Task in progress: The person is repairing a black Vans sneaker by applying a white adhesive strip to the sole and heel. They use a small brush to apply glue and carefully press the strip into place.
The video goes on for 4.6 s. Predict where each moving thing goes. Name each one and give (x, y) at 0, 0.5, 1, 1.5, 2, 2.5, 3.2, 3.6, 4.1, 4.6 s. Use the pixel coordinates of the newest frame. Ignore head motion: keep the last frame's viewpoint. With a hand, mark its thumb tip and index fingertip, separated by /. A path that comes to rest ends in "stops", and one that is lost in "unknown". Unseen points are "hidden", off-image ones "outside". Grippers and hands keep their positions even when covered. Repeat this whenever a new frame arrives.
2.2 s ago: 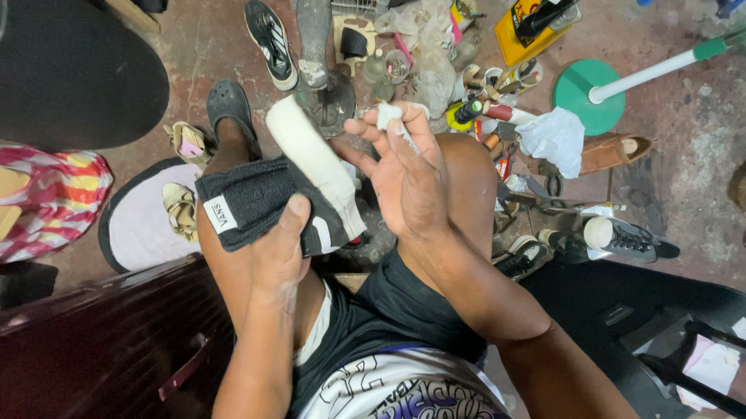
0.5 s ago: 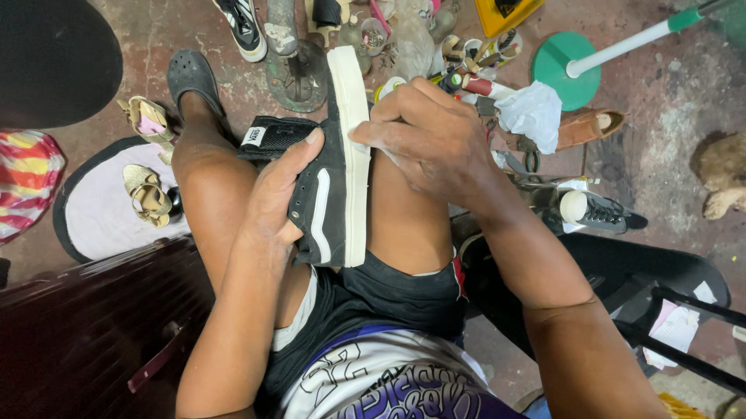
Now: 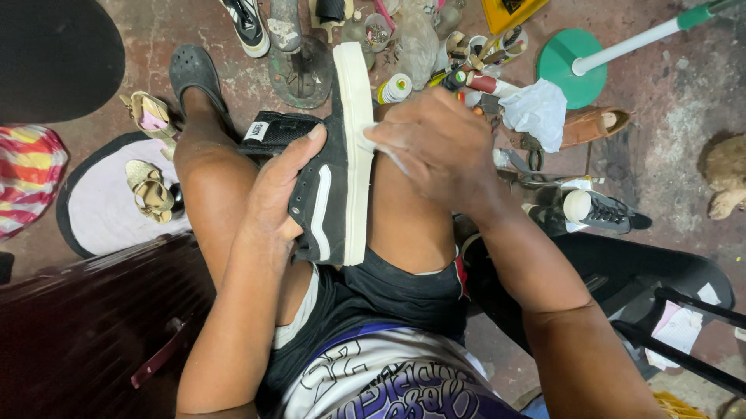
black Vans sneaker: (335, 165) (341, 163) (334, 160) (341, 159) (340, 163) (332, 168) (336, 169) (321, 173) (333, 175) (339, 171)
small white cloth wad: (369, 140) (383, 136) (389, 143) (392, 161) (397, 187) (428, 158) (414, 138) (422, 175) (423, 177) (433, 184)
left hand: (316, 133)/(345, 141) (328, 147)/(345, 158) (324, 159)/(337, 165) (335, 172)/(344, 161) (336, 192)/(340, 164) (220, 142)/(321, 143) (219, 159)/(326, 152) (192, 161)/(299, 156) (216, 184)/(304, 170) (254, 208)/(315, 169)
right hand: (380, 142)/(374, 131) (392, 131)/(382, 127) (391, 144)/(387, 133) (395, 165)/(391, 156) (403, 190)/(401, 177) (432, 161)/(439, 150) (418, 138)/(417, 127) (427, 173)/(434, 164) (430, 176)/(435, 166) (438, 181)/(444, 174)

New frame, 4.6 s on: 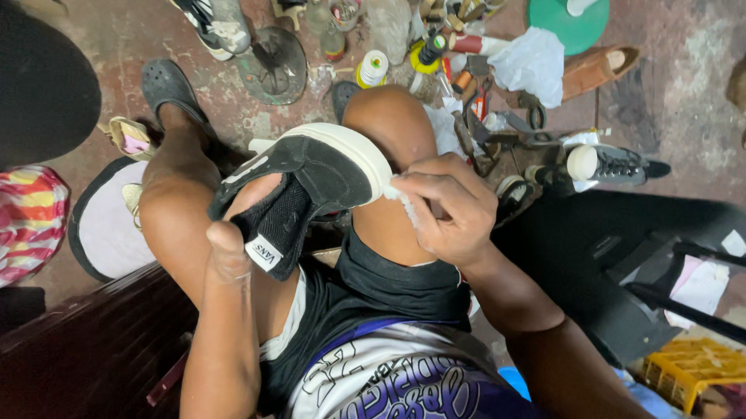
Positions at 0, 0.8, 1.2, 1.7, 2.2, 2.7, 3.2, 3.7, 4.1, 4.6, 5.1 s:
black Vans sneaker: (305, 184) (293, 200) (294, 206) (298, 209) (285, 215) (288, 217) (287, 215) (286, 211) (289, 209) (289, 205) (296, 207)
small white cloth wad: (394, 189) (400, 200) (366, 192) (374, 206) (322, 194) (307, 180) (318, 191) (325, 189) (360, 201) (407, 212) (321, 177)
left hand: (218, 241)/(285, 183) (316, 299)/(320, 200) (328, 302)/(327, 209) (315, 284)/(328, 219) (327, 293)/(331, 222) (332, 296)/(333, 224) (331, 296)/(332, 222) (326, 293)/(333, 221) (320, 289)/(331, 221) (309, 284)/(323, 218) (325, 285)/(331, 232)
right hand: (400, 183)/(402, 178) (400, 198)/(394, 189) (380, 191)/(374, 184) (385, 203)/(375, 196) (334, 194)/(322, 185) (317, 174)/(320, 168) (332, 190)/(327, 179) (357, 201)/(330, 188) (378, 199)/(366, 199) (406, 203)/(404, 201) (322, 172)/(327, 171)

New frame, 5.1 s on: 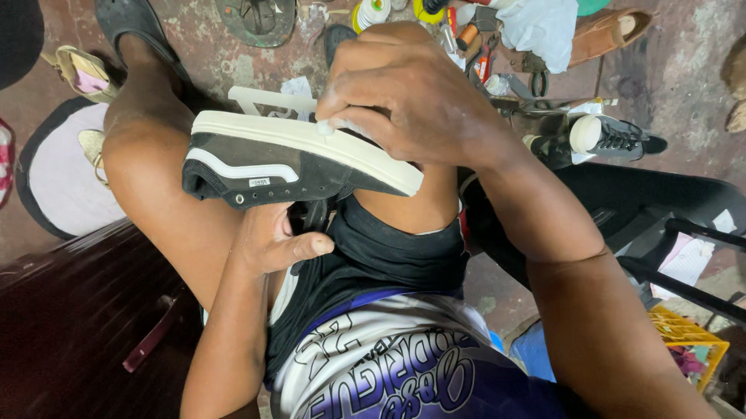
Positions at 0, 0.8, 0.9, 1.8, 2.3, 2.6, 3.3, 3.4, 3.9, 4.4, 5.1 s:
black Vans sneaker: (291, 161) (299, 152) (314, 163) (308, 172) (275, 156) (278, 157) (272, 155) (272, 155) (187, 119) (193, 69) (217, 47)
small white cloth wad: (328, 125) (436, 151) (434, 145) (391, 134) (407, 127) (326, 121) (330, 149) (325, 146) (425, 73) (568, 4) (427, 48)
left hand: (324, 248)/(329, 192) (269, 241)/(298, 153) (235, 238)/(301, 153) (206, 170)/(304, 139) (158, 158)/(269, 129) (165, 155)/(268, 122) (167, 160)/(276, 129) (165, 162)/(274, 127) (67, 161)/(161, 102) (121, 97)/(168, 65) (157, 79)/(200, 62)
right hand: (329, 118)/(334, 118) (444, 148)/(438, 142) (439, 141)/(439, 130) (400, 136)/(396, 132) (405, 126)/(410, 117) (348, 128)/(338, 121) (338, 149)/(325, 142) (337, 151)/(325, 146) (433, 78)/(435, 66) (571, 20)/(561, 31) (428, 52)/(429, 49)

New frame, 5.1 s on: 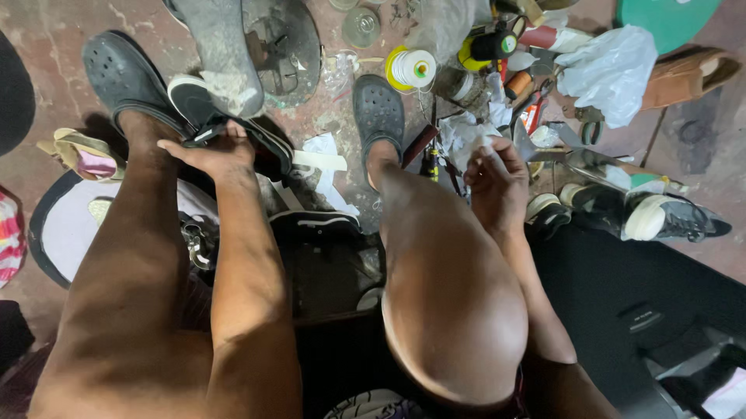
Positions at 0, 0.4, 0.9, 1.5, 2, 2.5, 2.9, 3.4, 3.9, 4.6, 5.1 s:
black Vans sneaker: (224, 119) (243, 128) stops
small white cloth wad: (487, 144) (448, 120) (448, 108) (405, 43) (397, 59) (385, 61) (385, 50) (426, 56) (429, 76) (492, 161) (588, 198)
small glass bottle with yellow and red label: (361, 27) (361, 27) (361, 27) (377, 63) (367, 87) (359, 81) (359, 74) (380, 42) (376, 32) stops
left hand: (154, 146)/(201, 112) (276, 124)/(275, 118) (376, 66)/(344, 22) (381, 83)/(371, 38) (371, 120)/(363, 66) (363, 116)/(346, 77) (367, 107)/(351, 63) (379, 67)/(370, 22) (365, 67)/(345, 32) (354, 224)/(335, 228) (294, 219)/(298, 207)
right hand: (488, 150)/(489, 148) (453, 126)/(451, 124) (449, 112)/(449, 109) (407, 46)/(407, 41) (408, 54)/(401, 52) (397, 60)/(378, 57) (388, 48)/(382, 46) (426, 58)/(426, 53) (434, 81)/(432, 74) (492, 166)/(490, 165) (593, 200)/(597, 197)

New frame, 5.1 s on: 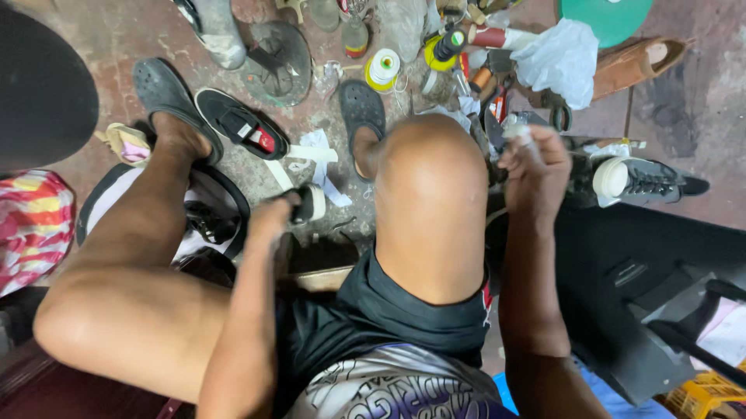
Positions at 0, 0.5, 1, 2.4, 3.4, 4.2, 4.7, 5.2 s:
black Vans sneaker: (301, 205) (240, 193) (225, 211) (244, 196) (244, 202) (232, 200) (226, 213) (227, 218)
small white cloth wad: (516, 130) (452, 204) (307, 236) (253, 234) (261, 228) (255, 241) (257, 230) (258, 239)
left hand: (290, 192)/(295, 187) (230, 192)/(232, 194) (191, 181)/(222, 191) (209, 157)/(237, 166) (211, 166)/(231, 168) (199, 162)/(225, 174) (194, 176)/(222, 184) (203, 186)/(221, 202)
right hand: (521, 132)/(523, 128) (461, 205)/(462, 201) (315, 240)/(308, 229) (266, 231)/(252, 231) (275, 227)/(260, 226) (278, 238)/(252, 239) (275, 226)/(257, 226) (273, 235)/(258, 235)

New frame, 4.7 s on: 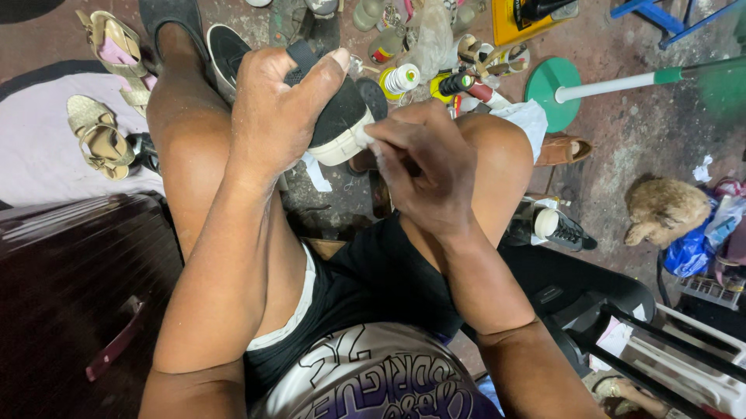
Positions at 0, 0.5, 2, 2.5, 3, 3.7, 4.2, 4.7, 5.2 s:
black Vans sneaker: (336, 112) (338, 116) (337, 109) (395, 52) (458, 54) (441, 92) (414, 164) (427, 164) (435, 167)
small white cloth wad: (365, 136) (365, 144) (395, 138) (464, 54) (531, 62) (533, 95) (543, 156) (512, 172) (501, 174)
left hand: (342, 58)/(343, 84) (346, 71)/(336, 99) (335, 62)/(319, 94) (429, 165)/(393, 147) (401, 164)/(418, 141) (401, 129)/(404, 98) (385, 168)/(381, 134) (398, 174)/(395, 137) (409, 173)/(408, 134)
right hand: (377, 141)/(377, 128) (373, 148)/(375, 137) (401, 137)/(403, 127) (467, 61)/(449, 65) (534, 69)/(505, 61) (539, 108)/(537, 91) (540, 155)/(555, 149) (510, 171)/(529, 161) (500, 178)/(515, 165)

